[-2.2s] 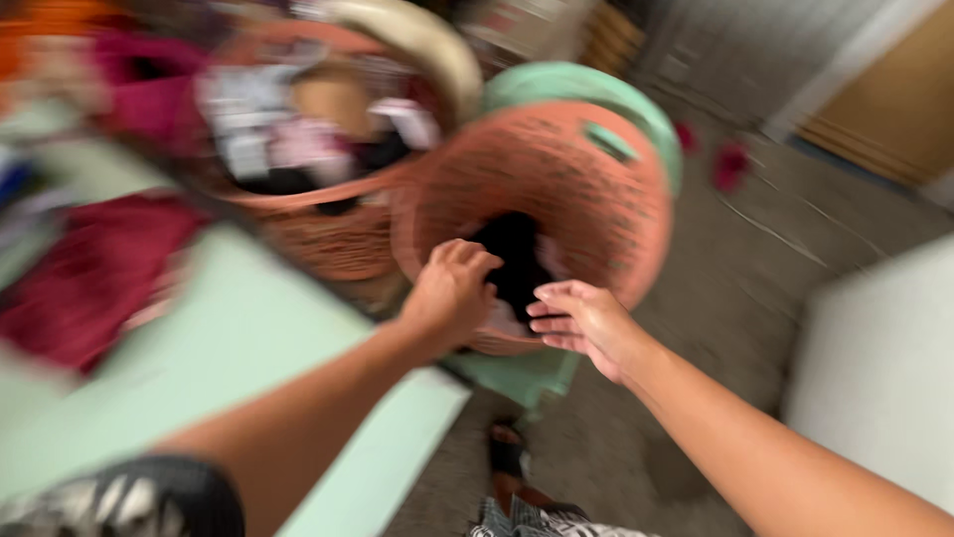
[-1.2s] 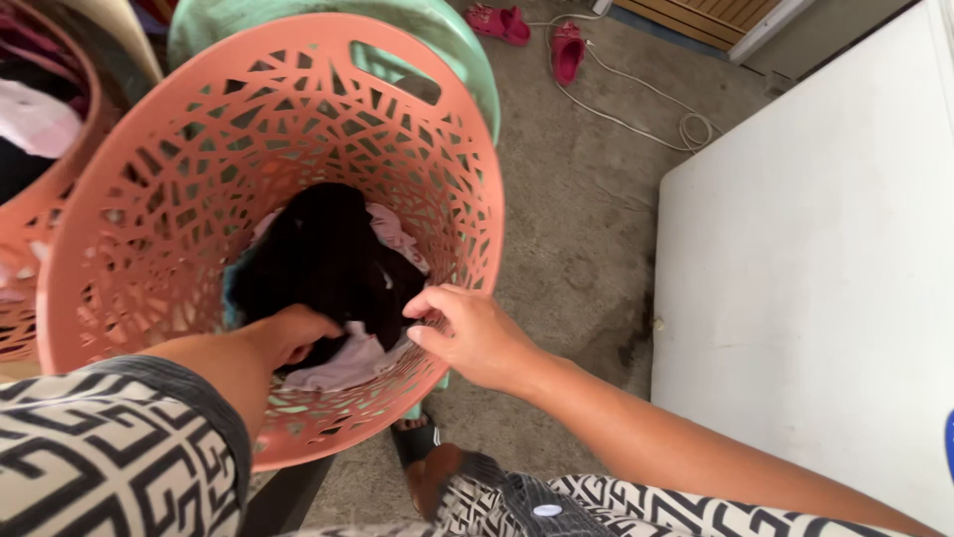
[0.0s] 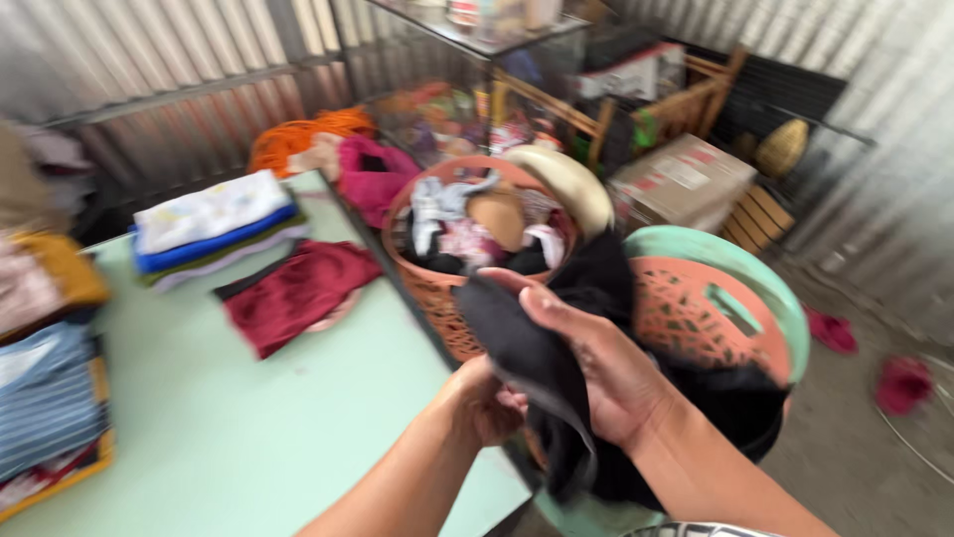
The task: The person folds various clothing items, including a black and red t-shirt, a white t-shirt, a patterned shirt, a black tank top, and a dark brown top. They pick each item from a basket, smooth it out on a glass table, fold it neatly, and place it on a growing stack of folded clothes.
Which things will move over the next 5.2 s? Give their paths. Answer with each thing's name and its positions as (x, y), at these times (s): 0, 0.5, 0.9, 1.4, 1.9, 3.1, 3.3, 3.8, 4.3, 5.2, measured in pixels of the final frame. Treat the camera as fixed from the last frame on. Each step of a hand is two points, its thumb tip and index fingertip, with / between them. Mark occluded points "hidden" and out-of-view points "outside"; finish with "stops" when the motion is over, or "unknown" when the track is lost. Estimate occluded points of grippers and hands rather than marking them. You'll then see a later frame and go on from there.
black tank top: (581, 358) outside outside outside outside outside outside outside outside outside
left hand: (532, 334)/(537, 353) outside outside outside outside outside outside outside outside unknown
right hand: (533, 291)/(490, 274) (368, 277)/(355, 252) (237, 504)/(263, 473) outside (12, 459)/(7, 466) (109, 450)/(180, 446) (320, 358)/(354, 361) outside (315, 246)/(293, 248) (655, 441)/(651, 391)

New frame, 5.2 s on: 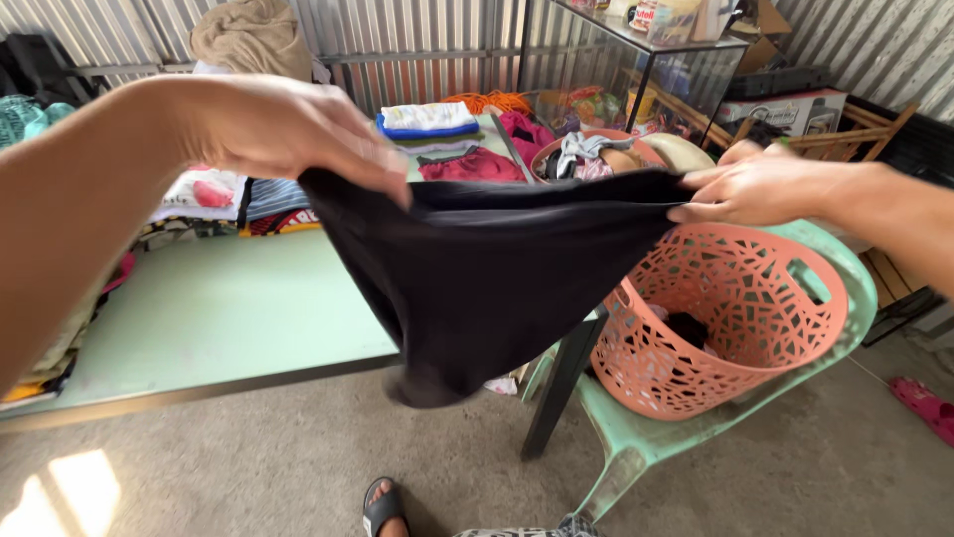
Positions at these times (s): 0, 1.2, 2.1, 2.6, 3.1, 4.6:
black tank top: (477, 276) (582, 241) (508, 266) (517, 294) (515, 183) (365, 275)
left hand: (403, 178)/(394, 206) (374, 207)/(353, 176) (335, 227)/(325, 206) (367, 213)/(341, 217) (354, 246)/(342, 257) (221, 375)/(220, 393)
right hand: (680, 223)/(687, 213) (820, 29)/(818, 30) (728, 155)/(707, 155) (721, 214)/(742, 217) outside (436, 296)/(446, 299)

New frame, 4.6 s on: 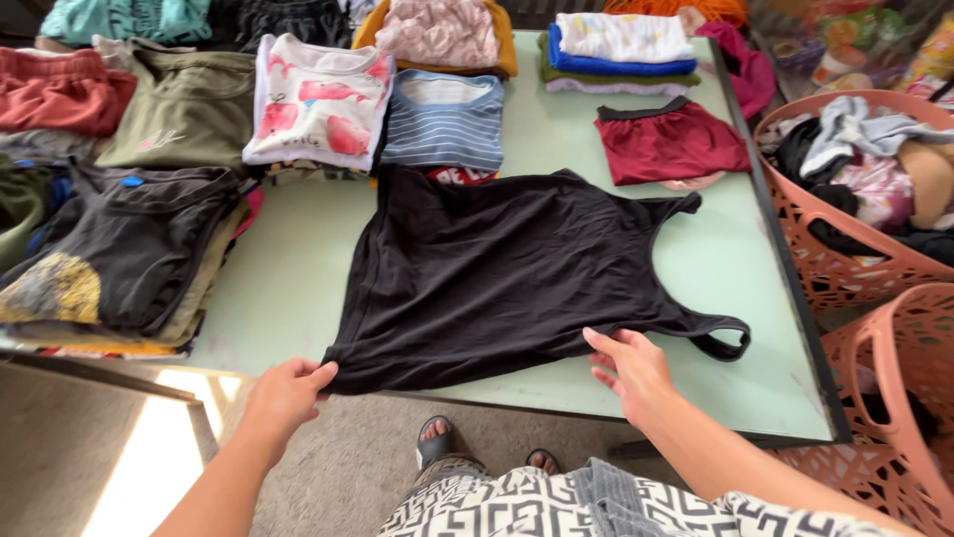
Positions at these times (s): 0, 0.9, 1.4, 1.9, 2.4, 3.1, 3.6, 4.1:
left hand: (331, 368)/(328, 381) (335, 386)/(331, 402) (333, 394)/(327, 398) (323, 391)/(316, 394) (320, 396)/(316, 404) (331, 402)/(346, 379) (351, 408)/(355, 397) (370, 283)/(359, 293)
right hand: (589, 334)/(599, 334) (776, 348)/(793, 338) (735, 245)/(721, 226) (699, 187)/(705, 182) (699, 202)/(700, 196) (627, 380)/(639, 382) (636, 391)/(622, 373) (599, 277)/(622, 266)

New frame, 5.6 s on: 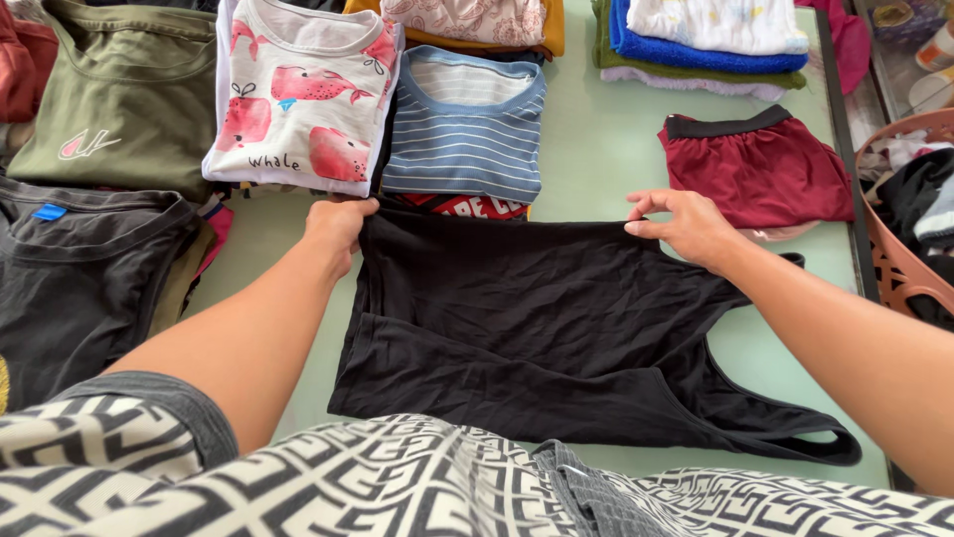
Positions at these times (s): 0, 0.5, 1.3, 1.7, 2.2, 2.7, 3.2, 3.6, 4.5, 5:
black tank top: (529, 328) (530, 332) (559, 355) (427, 363) (418, 357) (412, 368) (422, 358) (417, 354) (422, 354) (413, 354)
left hand: (376, 201)/(370, 204) (379, 238)/(377, 226) (390, 302)/(363, 312) (262, 276)/(221, 264) (259, 272)/(226, 271) (252, 278)/(221, 261) (263, 288)/(240, 271) (270, 284)/(247, 269) (270, 281)/(251, 271) (256, 283)/(230, 263)
right hand: (631, 231)/(635, 222) (644, 266)/(647, 251) (691, 330)/(716, 282) (591, 390)/(602, 335) (526, 331)/(531, 322) (540, 359)/(544, 348) (517, 346)/(507, 298) (508, 340)/(507, 305) (537, 273)/(542, 279) (508, 342)/(545, 297)

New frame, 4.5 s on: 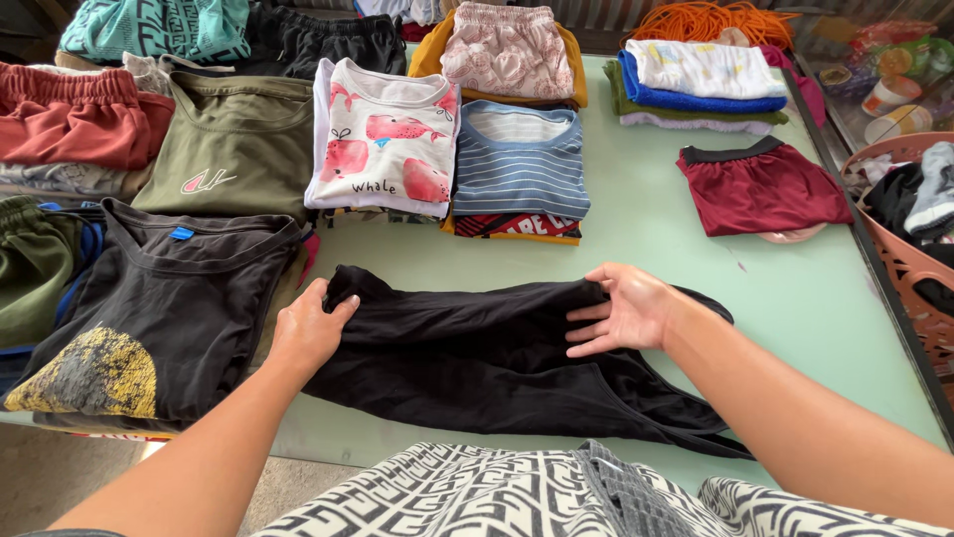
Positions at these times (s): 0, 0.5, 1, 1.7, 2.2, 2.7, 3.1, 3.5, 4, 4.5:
black tank top: (492, 358) (482, 360) (532, 351) (560, 364) (617, 375) (620, 369) (645, 377) (556, 354) (532, 366) (586, 370)
left hand: (356, 299)/(333, 294) (345, 301)/(319, 286) (419, 333)/(409, 314) (454, 323)/(432, 318) (588, 353)/(580, 340) (537, 338)/(509, 344) (600, 306)/(583, 303) (424, 303)/(473, 317) (392, 329)/(420, 343) (467, 342)/(467, 358)
right hand: (592, 276)/(589, 287) (573, 337)/(603, 293) (452, 339)/(464, 314) (463, 301)/(459, 328) (640, 342)/(618, 339) (665, 348)/(655, 344) (657, 294)/(625, 310) (475, 332)/(481, 320) (410, 338)/(429, 319) (635, 343)/(628, 320)

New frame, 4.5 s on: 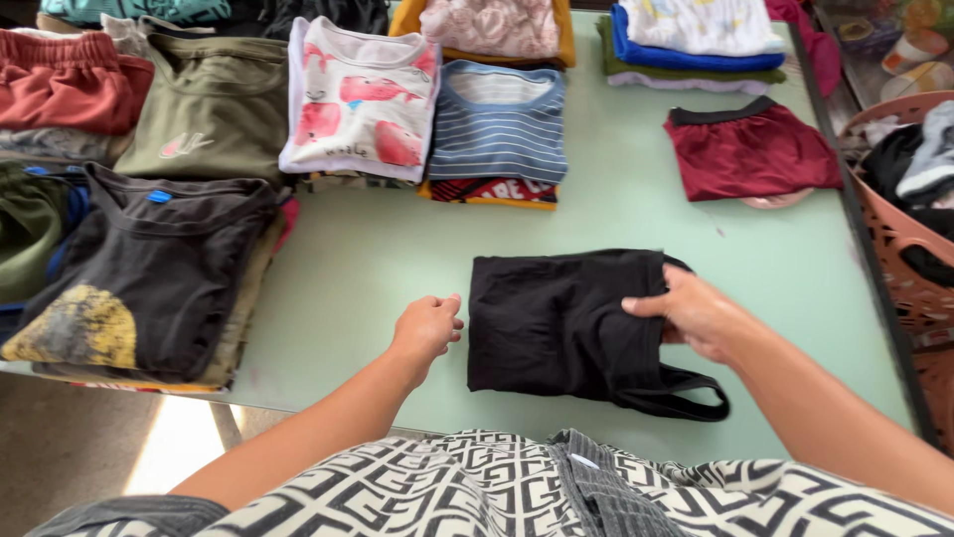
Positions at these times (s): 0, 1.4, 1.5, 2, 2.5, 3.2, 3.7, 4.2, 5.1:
black tank top: (569, 325) (328, 316) (261, 269) (204, 243) (186, 230) hidden hidden hidden hidden
dark brown top: hidden hidden hidden hidden hidden (798, 444) (798, 444) (786, 426) (809, 526)
left hand: (457, 297)/(459, 313) (224, 464)/(258, 442) (149, 415)/(185, 393) (140, 336)/(165, 323) (251, 271)/(242, 218) (916, 447)/(924, 442) (913, 478)/(906, 459) outside/(953, 485) outside
right hand: (620, 300)/(617, 278) (345, 125)/(294, 148) (306, 111)/(250, 129) (283, 181)/(280, 190) (313, 220)/(311, 232) outside/(937, 502) outside outside outside

